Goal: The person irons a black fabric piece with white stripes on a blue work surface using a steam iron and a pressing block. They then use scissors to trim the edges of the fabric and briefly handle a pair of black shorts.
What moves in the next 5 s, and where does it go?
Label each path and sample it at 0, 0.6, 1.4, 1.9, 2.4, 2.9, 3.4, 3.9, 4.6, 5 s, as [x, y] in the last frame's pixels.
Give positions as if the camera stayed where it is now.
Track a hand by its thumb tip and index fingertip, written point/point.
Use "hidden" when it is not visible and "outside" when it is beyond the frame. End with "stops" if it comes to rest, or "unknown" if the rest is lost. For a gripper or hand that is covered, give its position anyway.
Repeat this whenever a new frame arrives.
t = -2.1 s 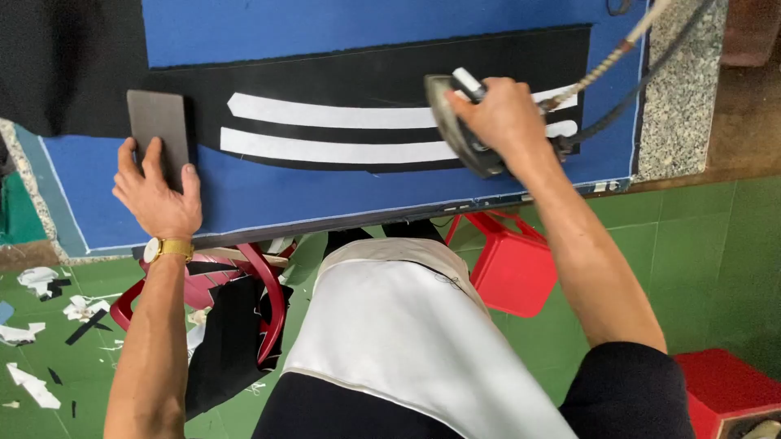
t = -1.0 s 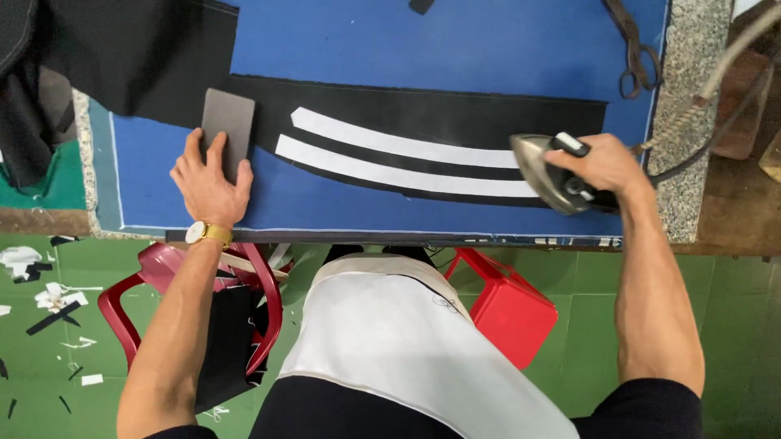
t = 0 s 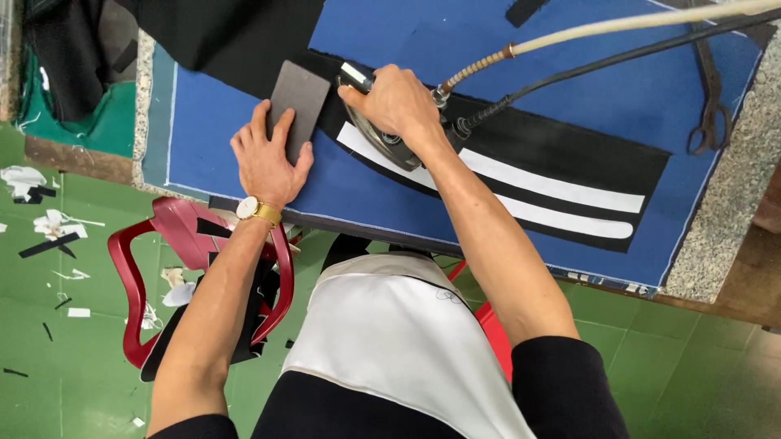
steam iron: [393, 119] [395, 125] [589, 206] [661, 224] [618, 220] [448, 140] [423, 109] [583, 175] [668, 214] [562, 204]
right hand: [340, 88]/[379, 82] [333, 97]/[370, 92] [580, 173]/[586, 188] [688, 180]/[688, 213] [605, 192]/[620, 211] [396, 123]/[424, 125] [367, 69]/[409, 92] [582, 132]/[587, 151] [684, 172]/[690, 200] [538, 190]/[556, 202]

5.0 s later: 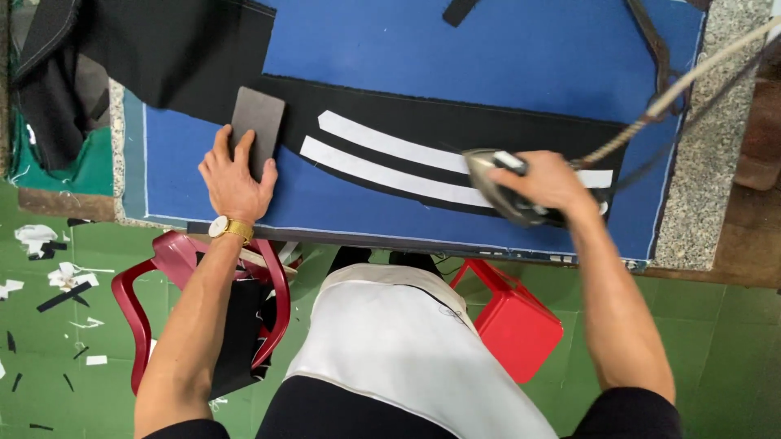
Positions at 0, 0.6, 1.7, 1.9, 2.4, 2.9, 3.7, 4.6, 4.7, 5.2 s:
steam iron: [519, 187] [346, 150] [502, 188] [575, 195] [627, 201] [561, 198] [334, 138] [393, 172] [426, 174] [602, 193]
left hand: [272, 160]/[251, 134] [254, 159]/[235, 133] [264, 157]/[243, 138] stops
right hand: [492, 176]/[514, 186] [292, 154]/[320, 158] [478, 165]/[494, 176] [575, 161]/[586, 181] [639, 158]/[649, 187] [547, 177]/[557, 191] [288, 100]/[310, 120] [350, 140]/[379, 161] [390, 142]/[407, 163] [611, 154]/[617, 169]

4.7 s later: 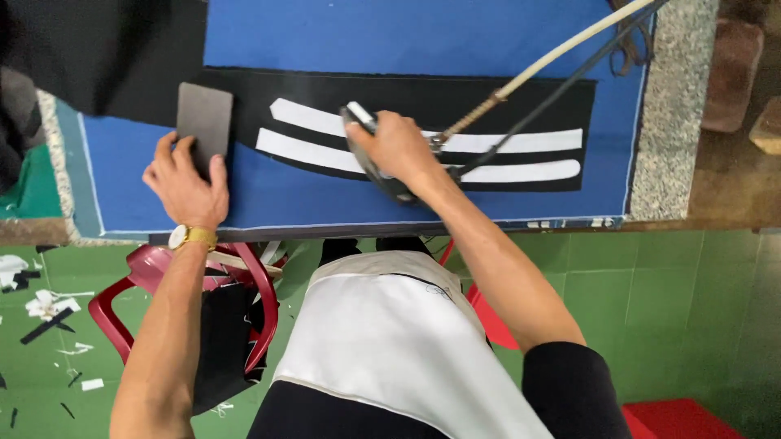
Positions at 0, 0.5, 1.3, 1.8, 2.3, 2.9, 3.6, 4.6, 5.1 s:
steam iron: [390, 155] [572, 154] [588, 153] [405, 157] [269, 133] [318, 164] [579, 155] [608, 152] [604, 152]
right hand: [348, 126]/[369, 146] [576, 112]/[584, 128] [581, 116]/[597, 144] [360, 145]/[383, 153] [209, 96]/[243, 117] [264, 141]/[293, 155] [586, 111]/[590, 133] [616, 104]/[621, 135] [603, 110]/[622, 138]

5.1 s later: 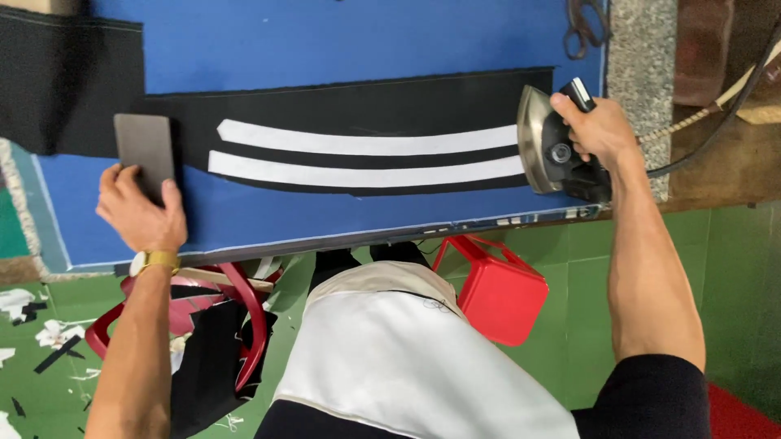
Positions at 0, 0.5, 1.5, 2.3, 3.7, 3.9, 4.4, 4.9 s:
steam iron: [559, 144] [424, 160] [236, 157] [394, 165] [552, 143] [519, 151] [331, 165] [233, 145]
right hand: [554, 101]/[575, 128] [395, 151]/[422, 154] [171, 149]/[210, 158] [345, 139]/[376, 159] [549, 95]/[571, 123] [506, 114]/[522, 141] [276, 152]/[308, 160] [159, 126]/[204, 138]

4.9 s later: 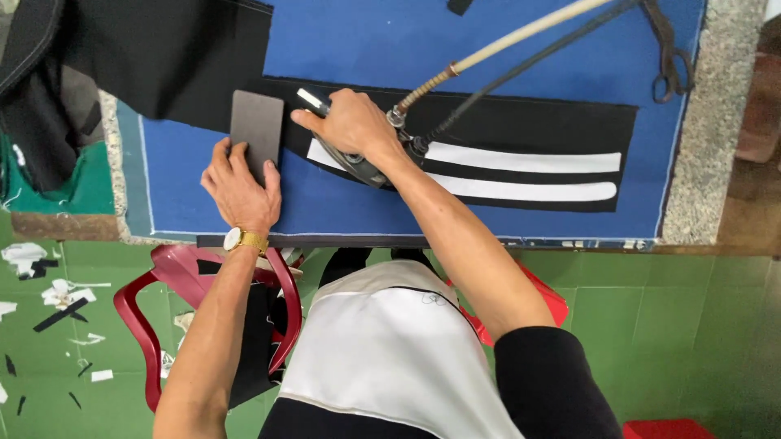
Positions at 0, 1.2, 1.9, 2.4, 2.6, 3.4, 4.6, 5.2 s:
steam iron: [358, 140] [643, 174] [642, 173] [624, 178] [566, 185] [419, 168] [640, 166] [642, 167]
right hand: [299, 113]/[331, 129] [658, 126]/[665, 163] [659, 126]/[661, 156] [626, 141]/[638, 166] [550, 158]/[563, 179] [374, 158]/[391, 166] [652, 120]/[659, 152] [652, 119]/[666, 150]

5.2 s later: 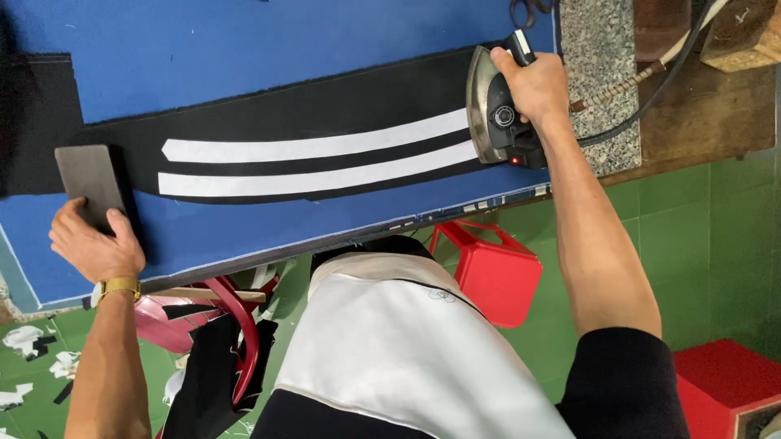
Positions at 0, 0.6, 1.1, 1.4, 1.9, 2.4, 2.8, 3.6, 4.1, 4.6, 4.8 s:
steam iron: [503, 106] [503, 106] [503, 107] [504, 106] [503, 106] [499, 97] [488, 118] [486, 106] [394, 155] [440, 148] [494, 116]
left hand: [113, 213]/[83, 201] [113, 214]/[85, 201] [113, 215]/[86, 202] [112, 214]/[86, 201] [110, 214]/[84, 201] [112, 214]/[87, 203] [114, 216]/[88, 205] [118, 210]/[98, 200] [241, 183]/[213, 160] stops
right hand: [495, 51]/[519, 81] [495, 51]/[515, 81] [496, 52]/[517, 80] [496, 50]/[517, 80] [495, 51]/[517, 81] [493, 39]/[514, 72] [476, 66]/[500, 98] [462, 53]/[496, 83] [331, 148]/[362, 144] [400, 127]/[429, 129] [466, 79]/[489, 95]

